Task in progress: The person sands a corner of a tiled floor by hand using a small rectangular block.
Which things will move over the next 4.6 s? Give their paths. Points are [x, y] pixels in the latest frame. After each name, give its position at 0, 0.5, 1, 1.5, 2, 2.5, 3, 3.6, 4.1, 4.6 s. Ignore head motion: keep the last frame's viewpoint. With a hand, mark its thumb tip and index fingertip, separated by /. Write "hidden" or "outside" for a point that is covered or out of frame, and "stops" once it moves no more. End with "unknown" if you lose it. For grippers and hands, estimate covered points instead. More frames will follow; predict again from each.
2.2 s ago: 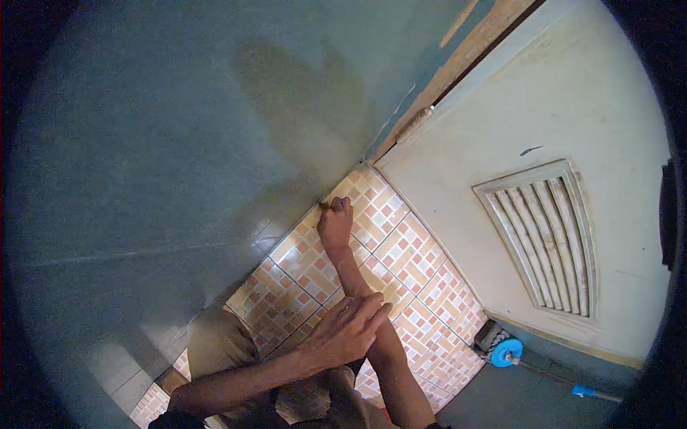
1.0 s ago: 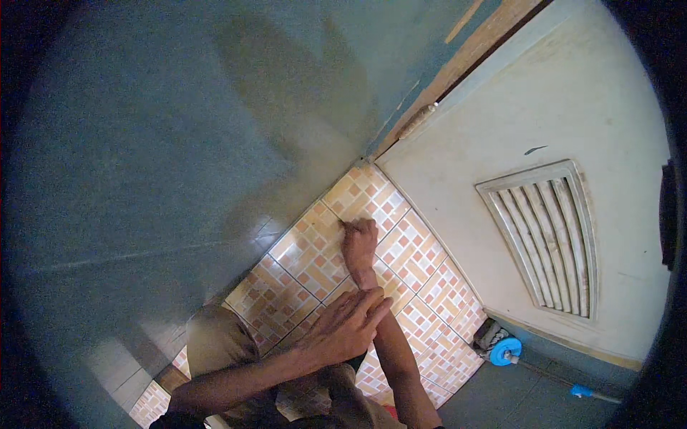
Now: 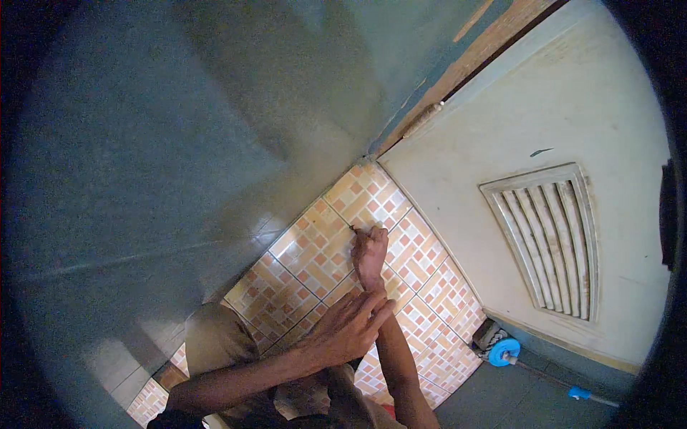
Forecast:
small brown sanding block: [356, 230] [348, 208] [345, 179] [340, 182] [324, 199] [326, 204] [327, 202] [319, 205] [317, 206] [334, 195]
right hand: [358, 241]/[359, 230] [346, 209]/[347, 211] [352, 174]/[354, 182] [347, 178]/[351, 184] [330, 192]/[331, 195] [333, 192]/[339, 196] [330, 192]/[335, 196] [322, 197]/[329, 201] [318, 201]/[320, 205] [337, 185]/[339, 189]

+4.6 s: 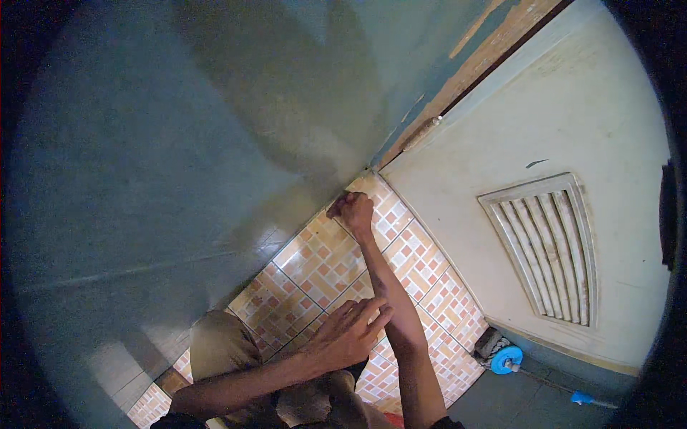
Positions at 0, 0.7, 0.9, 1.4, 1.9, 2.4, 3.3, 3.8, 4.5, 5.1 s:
small brown sanding block: [336, 207] [350, 199] [340, 200] [344, 198] [343, 199] [332, 211] [328, 215] [339, 204] [330, 211] [345, 196]
right hand: [339, 197]/[341, 202] [351, 193]/[352, 196] [340, 201]/[342, 203] [340, 202]/[340, 203] [341, 212]/[341, 205] [339, 220]/[334, 207] [337, 221]/[330, 212] [344, 217]/[339, 203] [333, 224]/[328, 211] [345, 209]/[345, 201]

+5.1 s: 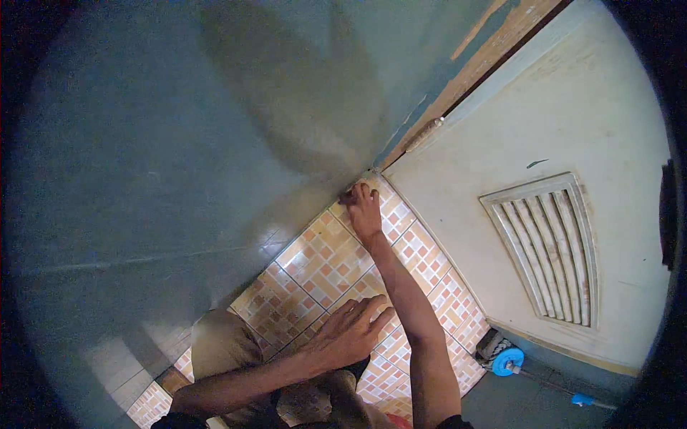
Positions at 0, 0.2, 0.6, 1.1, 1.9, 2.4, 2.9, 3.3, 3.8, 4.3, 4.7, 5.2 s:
small brown sanding block: [349, 196] [338, 211] [360, 192] [371, 187] [370, 191] [367, 182] [369, 179] [370, 180] [370, 180] [370, 178] [368, 178] [371, 183]
right hand: [349, 209]/[350, 201] [341, 221]/[340, 209] [356, 204]/[355, 192] [370, 198]/[366, 183] [363, 197]/[367, 188] [362, 189]/[363, 186] stops

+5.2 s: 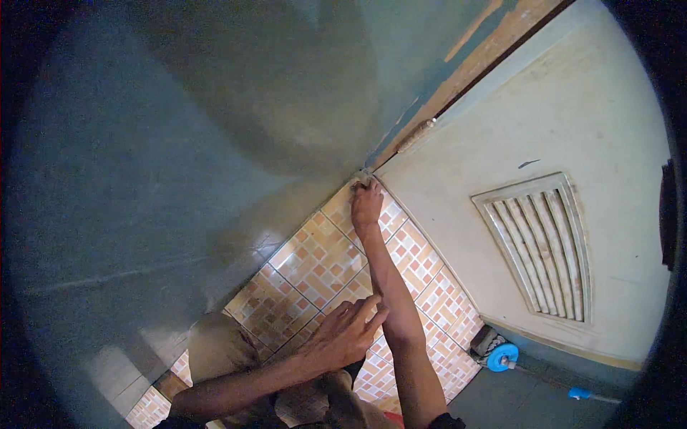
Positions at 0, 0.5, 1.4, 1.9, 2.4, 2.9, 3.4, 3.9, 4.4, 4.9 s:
small brown sanding block: [362, 182] [359, 181] [359, 180] [358, 184] [360, 176] [352, 189] [357, 183] [351, 197] [348, 214] [335, 212]
left hand: [364, 334]/[383, 309] [366, 335]/[384, 309] [362, 335]/[380, 309] [365, 335]/[382, 307] [364, 334]/[380, 308] [363, 334]/[378, 307] [364, 332]/[380, 307] [354, 318]/[362, 298] [348, 319]/[345, 306] [350, 320]/[347, 306]
right hand: [354, 191]/[356, 185] [358, 189]/[360, 183] [354, 182]/[358, 179] [352, 192]/[357, 180] [351, 188]/[358, 179] [348, 195]/[353, 184] [350, 193]/[355, 186] [347, 210]/[350, 194] [344, 225]/[346, 213] [341, 236]/[341, 220]

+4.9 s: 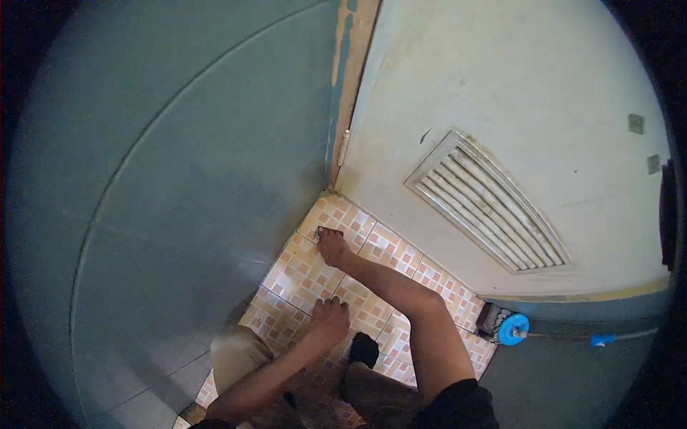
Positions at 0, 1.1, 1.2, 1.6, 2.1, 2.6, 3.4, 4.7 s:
small brown sanding block: [322, 232] [328, 231] [329, 233] [328, 235] [330, 227] [337, 213] [337, 221] [313, 236]
left hand: [348, 321]/[344, 310] [399, 327]/[395, 320] [388, 327]/[387, 320] [358, 315]/[356, 307] [356, 315]/[355, 301] stops
right hand: [332, 252]/[329, 238] [338, 255]/[327, 225] [339, 254]/[330, 226] [335, 246]/[330, 233] [335, 240]/[332, 227] [338, 221]/[336, 210] [337, 231]/[333, 219] [319, 241]/[317, 230]

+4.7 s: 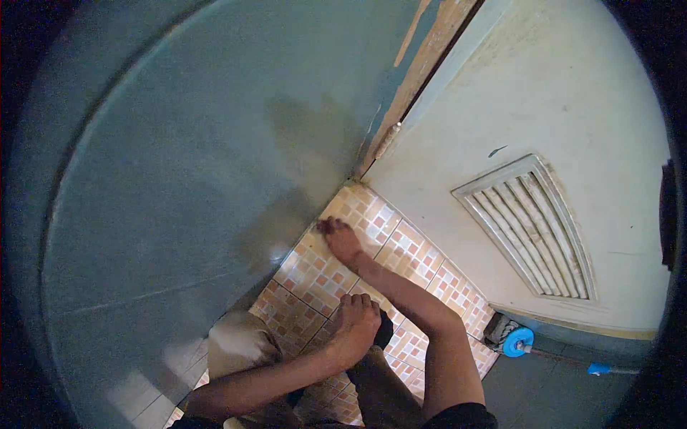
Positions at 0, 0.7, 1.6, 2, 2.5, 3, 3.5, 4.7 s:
small brown sanding block: [323, 226] [311, 243] [313, 247] [328, 222] [293, 282] [343, 209] [321, 227] [351, 190]
right hand: [330, 232]/[328, 221] [322, 251]/[316, 237] [322, 256]/[318, 244] [333, 233]/[327, 218] [304, 287]/[294, 271] [349, 222]/[341, 207] [325, 237]/[324, 226] [349, 201]/[350, 187]

